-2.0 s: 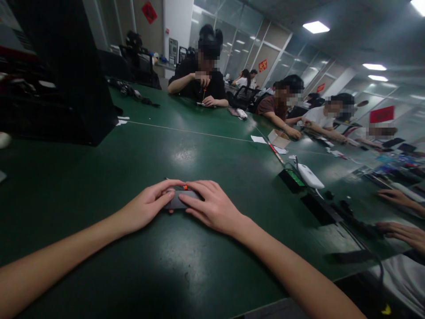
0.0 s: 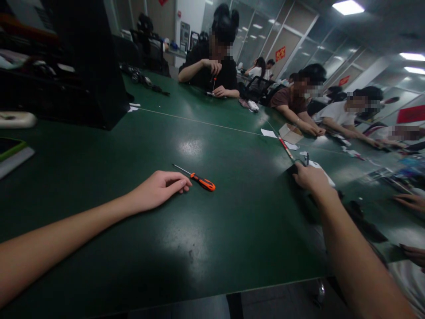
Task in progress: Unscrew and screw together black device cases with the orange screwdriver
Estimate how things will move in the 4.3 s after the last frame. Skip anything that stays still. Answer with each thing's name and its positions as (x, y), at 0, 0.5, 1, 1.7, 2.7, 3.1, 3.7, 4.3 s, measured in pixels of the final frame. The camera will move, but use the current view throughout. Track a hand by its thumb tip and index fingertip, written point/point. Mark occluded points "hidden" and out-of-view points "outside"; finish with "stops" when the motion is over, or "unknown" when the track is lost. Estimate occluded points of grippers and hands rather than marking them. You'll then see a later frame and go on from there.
orange and black screwdriver: (201, 181) (201, 181) (201, 181) (195, 175) (214, 163) (213, 162) (208, 162) (205, 159)
black case lid: hidden (324, 199) (272, 199) (180, 193) (186, 192) (185, 192) stops
black case base with circuit board: hidden (321, 208) (268, 207) (183, 205) (190, 203) (190, 202) (188, 204) (186, 202)
left hand: (187, 182)/(190, 187) (187, 183)/(190, 187) (187, 181)/(191, 183) (189, 199)/(195, 185) stops
right hand: (292, 174)/(297, 169) (321, 187)/(327, 185) (283, 213)/(288, 211) (199, 181)/(196, 176) (212, 163)/(215, 164) (213, 161)/(214, 163) (200, 166)/(195, 167) (199, 152)/(187, 146)

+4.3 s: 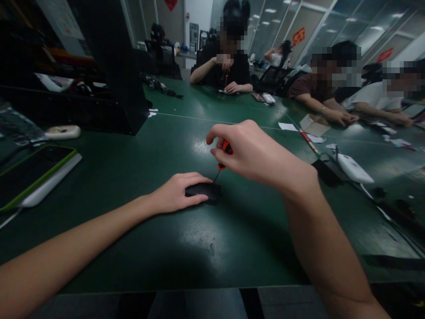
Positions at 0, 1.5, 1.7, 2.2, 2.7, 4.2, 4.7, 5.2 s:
orange and black screwdriver: (223, 158) (214, 164) (210, 164) (209, 169) (210, 173) (231, 187) (239, 183) (245, 180)
left hand: (207, 198)/(213, 183) (195, 193)/(202, 183) (195, 192)/(203, 183) (194, 193)/(204, 181) (192, 193)/(203, 179) (209, 200)/(212, 186) stops
right hand: (217, 152)/(205, 147) (206, 160)/(196, 154) (203, 161)/(192, 155) (207, 169)/(196, 167) (208, 175)/(193, 170) (229, 186)/(238, 189) unknown

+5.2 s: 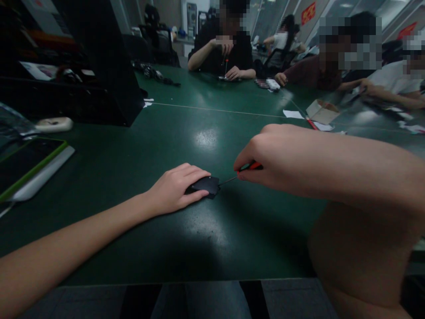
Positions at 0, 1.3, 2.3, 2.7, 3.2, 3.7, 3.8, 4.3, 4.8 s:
orange and black screwdriver: (244, 169) (255, 187) (247, 189) (248, 184) (243, 183) (243, 180) (239, 182) (230, 181) (226, 182)
left hand: (206, 192)/(210, 176) (207, 193)/(210, 177) (205, 191)/(208, 178) (207, 191)/(210, 178) (206, 191)/(208, 177) (205, 190)/(209, 177) (205, 190)/(209, 177) (205, 190)/(210, 174) (198, 190)/(199, 174)
right hand: (241, 173)/(244, 175) (248, 188)/(263, 187) (238, 177)/(251, 197) (242, 178)/(257, 187) (233, 178)/(246, 188) (233, 179)/(242, 181) (228, 182)/(237, 185) (227, 186)/(225, 181) (230, 188)/(224, 179)

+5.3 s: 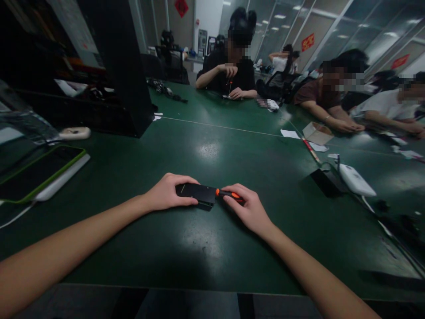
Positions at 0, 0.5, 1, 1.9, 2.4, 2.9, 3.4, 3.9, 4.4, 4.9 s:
black case lid: (197, 192) (197, 193) (194, 177) (181, 159) (180, 162) (188, 165) (196, 174) (195, 183) (303, 181) (345, 209)
black case base with circuit board: (201, 204) (200, 205) (196, 196) (196, 196) (196, 196) (206, 199) (347, 215) (336, 228) stops
left hand: (198, 202)/(200, 187) (198, 203)/(200, 187) (197, 187)/(198, 179) (177, 153)/(188, 161) (178, 156)/(189, 163) (187, 169)/(191, 163) (190, 185)/(198, 168) (190, 193)/(202, 172) (195, 187)/(203, 180) (196, 187)/(202, 184)
right hand: (224, 196)/(220, 192) (224, 199)/(219, 196) (224, 198)/(220, 196) (222, 197)/(217, 190) (215, 202)/(212, 188) (210, 208)/(206, 189) (337, 211)/(343, 207) (210, 198)/(204, 185) (294, 191)/(290, 179) (340, 211)/(341, 201)

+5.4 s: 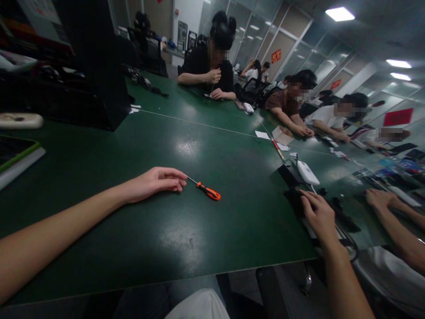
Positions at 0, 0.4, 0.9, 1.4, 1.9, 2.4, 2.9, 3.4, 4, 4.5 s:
black case lid: (299, 196) (299, 195) (298, 196) (293, 194) (299, 197) (304, 201) (303, 200) (306, 203) stops
left hand: (182, 182)/(188, 179) (182, 183)/(188, 180) (181, 182)/(188, 180) (181, 182)/(188, 179) (182, 182)/(188, 180) (181, 184)/(189, 180) (181, 185)/(189, 181) (182, 187)/(189, 183) (183, 189)/(189, 184) (183, 192)/(190, 187)
right hand: (303, 198)/(299, 192) (302, 197)/(299, 195) (294, 182)/(291, 189) (283, 185)/(290, 192) (290, 194)/(288, 192) (301, 203)/(297, 195) (298, 201)/(296, 188) (304, 200)/(302, 193) (312, 200)/(304, 193) (303, 199)/(299, 193)

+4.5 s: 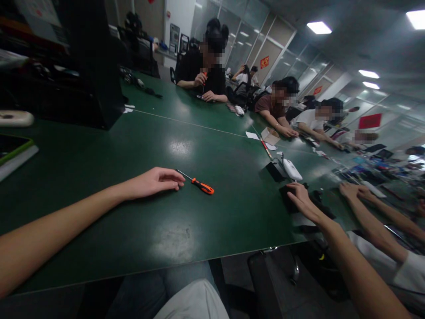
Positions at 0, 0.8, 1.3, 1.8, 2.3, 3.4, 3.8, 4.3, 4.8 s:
orange and black screwdriver: (199, 184) (199, 184) (199, 184) (199, 182) (217, 150) (207, 159) stops
black case lid: (276, 170) (275, 171) (200, 190) (183, 190) stops
black case base with circuit board: (274, 175) (273, 176) (199, 200) (184, 199) stops
left hand: (180, 187)/(186, 182) (180, 186)/(186, 182) (176, 174)/(187, 171) (182, 201)/(192, 186) (184, 196)/(192, 183) (184, 199)/(191, 183) stops
right hand: (288, 193)/(285, 187) (274, 174)/(281, 176) (210, 202)/(205, 184) (200, 188)/(197, 181) (216, 146)/(220, 149) (209, 162)/(197, 159) (210, 164)/(195, 162) (205, 165)/(189, 158) (202, 162)/(192, 157)

